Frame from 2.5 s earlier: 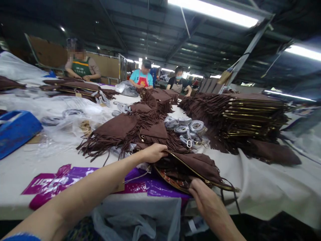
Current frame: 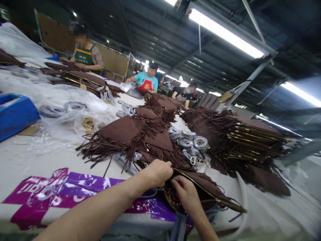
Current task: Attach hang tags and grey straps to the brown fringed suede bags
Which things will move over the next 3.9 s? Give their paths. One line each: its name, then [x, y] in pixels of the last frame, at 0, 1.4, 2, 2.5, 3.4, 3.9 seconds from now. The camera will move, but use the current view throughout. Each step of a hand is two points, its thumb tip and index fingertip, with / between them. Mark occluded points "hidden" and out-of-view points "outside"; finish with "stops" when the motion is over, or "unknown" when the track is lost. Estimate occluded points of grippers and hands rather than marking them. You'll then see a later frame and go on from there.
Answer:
brown fringed suede bag: [197, 187] [200, 191] [209, 194] [200, 194] stops
grey plastic-wrapped strap: [178, 228] [179, 228] [185, 213] [180, 215] [180, 222] [179, 228]
left hand: [165, 178]/[167, 176] [181, 175]/[182, 179] [190, 182]/[185, 181] [189, 181]/[184, 181] [188, 183]/[184, 176] [185, 187]/[186, 183]
right hand: [172, 179]/[172, 187] [193, 179]/[189, 179] [190, 155]/[184, 148] [198, 172]/[190, 174] [192, 182]/[187, 183] [189, 185]/[185, 190]

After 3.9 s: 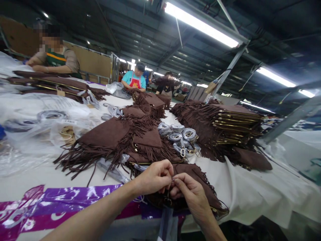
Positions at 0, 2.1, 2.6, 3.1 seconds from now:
left hand: [171, 182]/[172, 177] [173, 185]/[175, 183] [163, 181]/[166, 185] [164, 183]/[166, 188]

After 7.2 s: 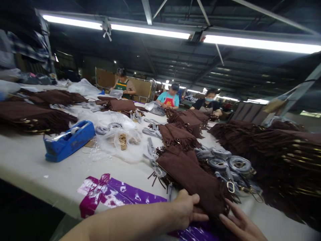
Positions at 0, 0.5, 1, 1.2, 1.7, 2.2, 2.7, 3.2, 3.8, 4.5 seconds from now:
brown fringed suede bag: [193, 179] [200, 178] stops
brown cardboard hang tag: hidden hidden hidden hidden [121, 141] [119, 144] [143, 154] [160, 170] [187, 196] [186, 200]
left hand: [202, 198]/[200, 196] [153, 170]/[155, 172] [123, 143]/[126, 143] [114, 146]/[121, 142] [116, 148]/[121, 140] [115, 148]/[122, 139] [117, 146]/[122, 142] unknown

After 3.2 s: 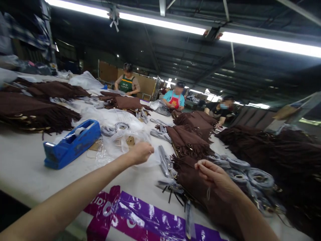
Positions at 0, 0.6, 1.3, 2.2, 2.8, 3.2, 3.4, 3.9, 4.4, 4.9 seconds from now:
brown cardboard hang tag: [181, 187] [217, 223] [220, 232] [210, 224] [209, 213] [205, 209] [203, 205] [204, 201] [200, 203] [196, 206]
right hand: [198, 166]/[197, 168] [196, 181]/[194, 184] [201, 198]/[203, 205] [207, 195]/[207, 201] [189, 176]/[188, 180] [189, 176]/[185, 180] [188, 174]/[185, 178] [187, 170]/[186, 175] [183, 173]/[183, 173] [177, 177]/[175, 175]

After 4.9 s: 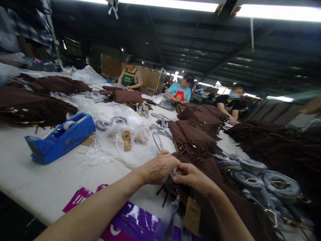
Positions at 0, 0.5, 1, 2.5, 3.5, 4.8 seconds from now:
brown cardboard hang tag: [192, 216] [190, 215] [191, 215] [187, 201] [187, 203] [172, 164]
left hand: [172, 175]/[176, 172] [162, 177]/[166, 183] [168, 181]/[170, 186] [172, 174]/[171, 171] [164, 174]/[170, 171] [169, 161]/[170, 158]
right hand: [171, 180]/[170, 177] [171, 178]/[176, 180] [172, 176]/[176, 179] [171, 168]/[174, 176] [172, 168]/[173, 175] [178, 162]/[180, 166]

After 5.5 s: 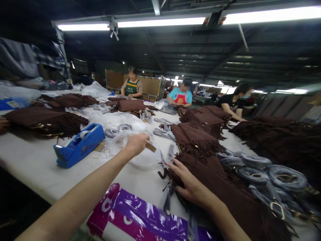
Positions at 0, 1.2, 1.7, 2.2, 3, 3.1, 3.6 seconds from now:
brown cardboard hang tag: [150, 146] [153, 160] stops
left hand: [146, 142]/[149, 141] [114, 153]/[122, 154] [105, 179]/[114, 177] [106, 180]/[116, 177] [104, 181]/[115, 176] [103, 180]/[113, 176] [166, 190]/[173, 173]

